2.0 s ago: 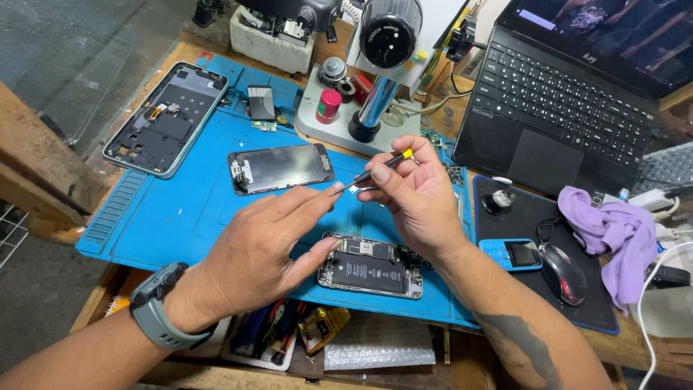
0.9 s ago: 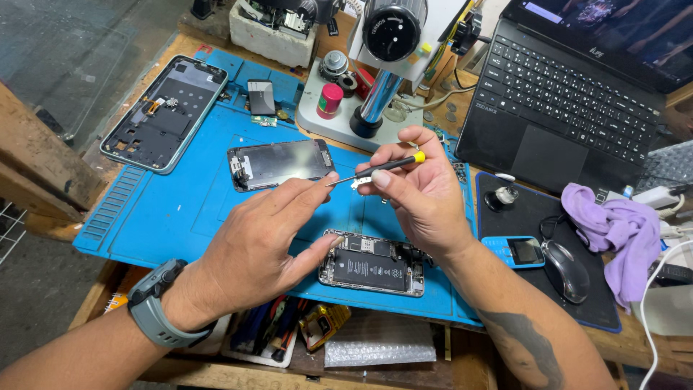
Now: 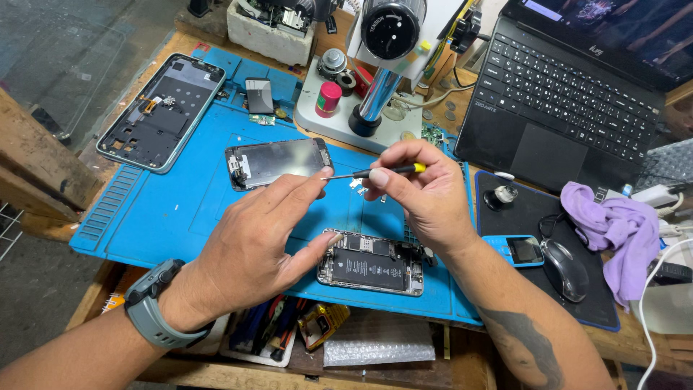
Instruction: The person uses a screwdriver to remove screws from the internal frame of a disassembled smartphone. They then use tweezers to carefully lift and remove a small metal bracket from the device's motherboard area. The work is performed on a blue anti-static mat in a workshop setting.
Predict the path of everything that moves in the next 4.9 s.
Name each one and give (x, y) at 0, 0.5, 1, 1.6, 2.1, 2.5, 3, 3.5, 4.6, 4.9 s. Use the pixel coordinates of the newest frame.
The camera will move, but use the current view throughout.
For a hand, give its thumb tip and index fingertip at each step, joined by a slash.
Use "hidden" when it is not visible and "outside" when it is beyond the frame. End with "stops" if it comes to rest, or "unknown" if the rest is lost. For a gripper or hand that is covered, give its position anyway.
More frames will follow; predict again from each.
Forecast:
black screwdriver with yellow cap: (377, 173) (366, 194) (381, 221) (364, 202) (361, 203) (360, 205) (396, 191) (405, 194) (358, 214) (356, 215)
left hand: (330, 242)/(330, 169) (329, 240)/(328, 170) (323, 224)/(313, 220) (323, 291)/(315, 218) (327, 287)/(311, 224) (327, 286)/(309, 227) (326, 286)/(316, 222) (331, 286)/(320, 228) (330, 285)/(330, 216) (330, 285)/(331, 229)
right hand: (381, 174)/(384, 160) (372, 202)/(361, 189) (383, 248)/(362, 224) (358, 217)/(371, 165) (351, 217)/(363, 175) (347, 220)/(362, 178) (378, 202)/(420, 164) (392, 208)/(444, 168) (348, 225)/(365, 190) (341, 228)/(355, 194)

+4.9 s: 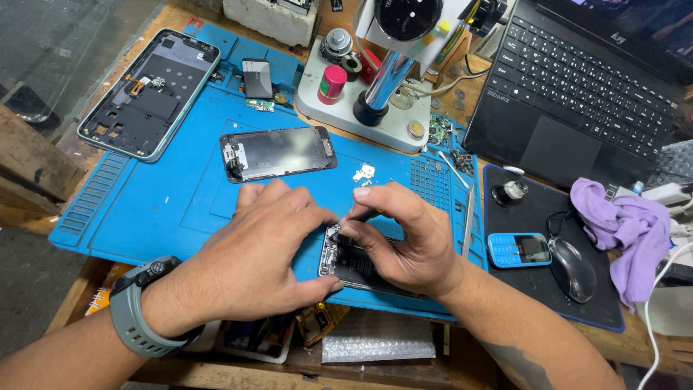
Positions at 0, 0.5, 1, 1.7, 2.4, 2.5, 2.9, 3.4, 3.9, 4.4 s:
left hand: (333, 287)/(334, 228) (331, 289)/(332, 233) (331, 288)/(334, 230) (335, 288)/(347, 212) (311, 236)/(323, 223) (316, 242)/(328, 226) (328, 253)/(327, 237) (327, 251)/(328, 229) (324, 230)/(320, 227) (321, 229)/(319, 224)
right hand: (345, 228)/(362, 193) (341, 228)/(354, 193) (343, 226)/(351, 197) (346, 223)/(343, 187) (361, 223)/(362, 174) (342, 240)/(350, 199) (357, 233)/(354, 187) (349, 228)/(347, 181) (370, 213)/(383, 164) (357, 225)/(363, 184)

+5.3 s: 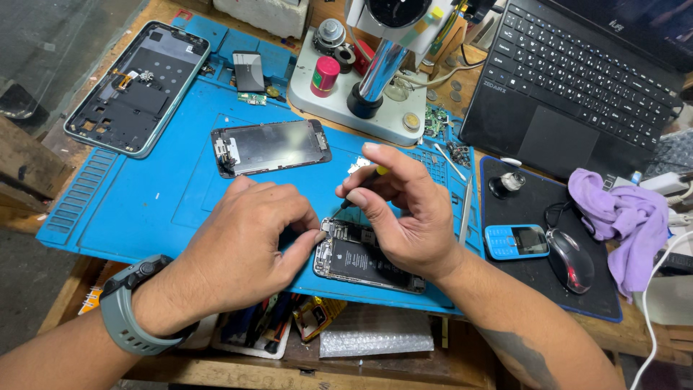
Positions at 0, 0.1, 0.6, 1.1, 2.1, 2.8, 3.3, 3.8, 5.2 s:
black screwdriver with yellow cap: (358, 191) (358, 191) (357, 195) (348, 205) (343, 200) (348, 201) (355, 199) (357, 197) (423, 135)
left hand: (317, 239)/(309, 233) (318, 244)/(304, 238) (319, 255)/(302, 248) (315, 256)/(303, 249) (317, 257)/(302, 249) (318, 255)/(304, 251) (320, 256)/(304, 250) (319, 257)/(305, 252) (383, 179)/(349, 167)
right hand: (357, 198)/(368, 150) (355, 200)/(365, 153) (351, 202)/(364, 160) (331, 217)/(346, 183) (345, 209)/(340, 177) (347, 208)/(345, 187) (347, 208)/(355, 183) (349, 207)/(353, 183) (428, 132)/(458, 110)

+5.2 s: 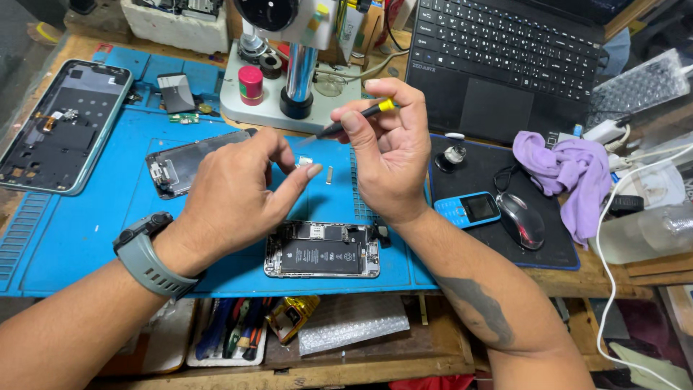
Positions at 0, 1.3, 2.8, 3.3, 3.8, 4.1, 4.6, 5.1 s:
black screwdriver with yellow cap: (344, 122) (355, 116) (344, 126) (337, 114) (345, 123) (342, 107) (321, 111) (295, 117)
flat brown sharpening stone: hidden hidden hidden hidden hidden (330, 129) (294, 96) (263, 92)
left hand: (316, 171)/(283, 164) (306, 146)/(302, 150) (298, 133)/(293, 138) (290, 121)/(287, 128) (309, 99)/(307, 98) (325, 81)/(328, 85) (254, 57)/(310, 88) (223, 67)/(269, 48)
right hand: (348, 120)/(372, 94) (615, 267)/(649, 264) unknown

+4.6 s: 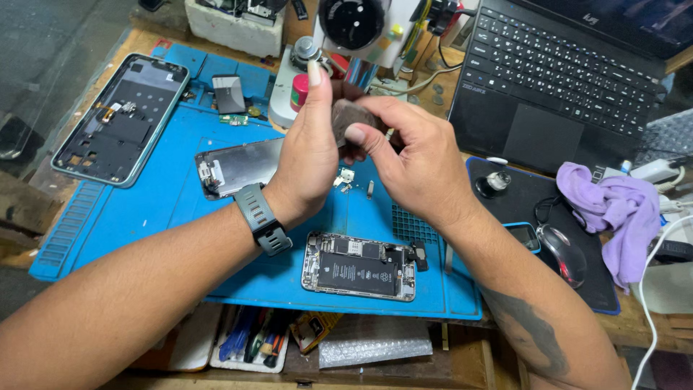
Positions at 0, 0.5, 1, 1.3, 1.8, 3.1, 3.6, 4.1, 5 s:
black screwdriver with yellow cap: (376, 138) (355, 145) (346, 140) (343, 146) (426, 152) hidden (367, 160) stops
flat brown sharpening stone: (349, 120) (317, 114) (316, 123) (319, 122) (339, 126) (336, 131) stops
left hand: (312, 80)/(361, 112) (283, 90)/(326, 72) (279, 104)/(325, 86) (284, 100)/(329, 85) (371, 137)/(367, 104) (364, 116)/(351, 109) (364, 129)/(356, 117) (361, 133)/(349, 118) (356, 131)/(350, 117)
right hand: (352, 129)/(354, 108) (351, 151)/(349, 129) (341, 145)/(344, 132) (346, 147)/(348, 132) (395, 130)/(399, 115) (354, 164)/(351, 142) (368, 158)/(364, 136) (367, 154)/(362, 136) (368, 152)/(364, 134)

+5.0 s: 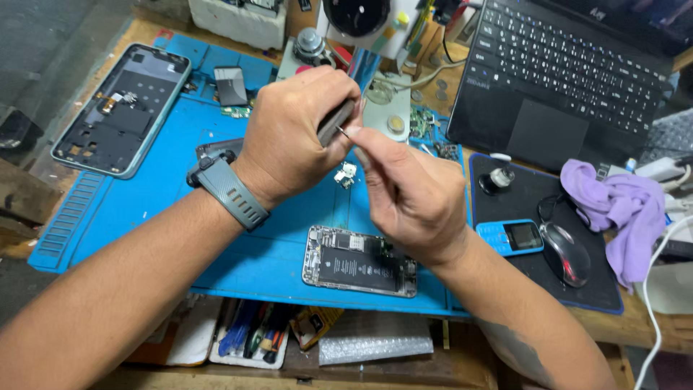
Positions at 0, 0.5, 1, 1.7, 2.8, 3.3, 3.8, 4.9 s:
black screwdriver with yellow cap: (366, 149) (387, 164) (383, 161) (388, 162) hidden hidden (399, 182) (370, 180)
flat brown sharpening stone: (336, 121) (336, 123) (334, 123) (332, 122) hidden hidden (252, 66) (252, 66)
left hand: (357, 120)/(351, 105) (358, 122)/(351, 109) (353, 120)/(349, 107) (355, 123)/(344, 107) (255, 80)/(242, 84) (270, 81)/(274, 55) (350, 197)/(338, 158) (317, 215)/(293, 210)
right hand: (368, 141)/(364, 121) (360, 144)/(365, 129) (351, 150)/(358, 131) (354, 146)/(357, 127) (510, 90)/(513, 70) (446, 134)/(458, 147) (388, 188)/(389, 163) (376, 179)/(396, 156)

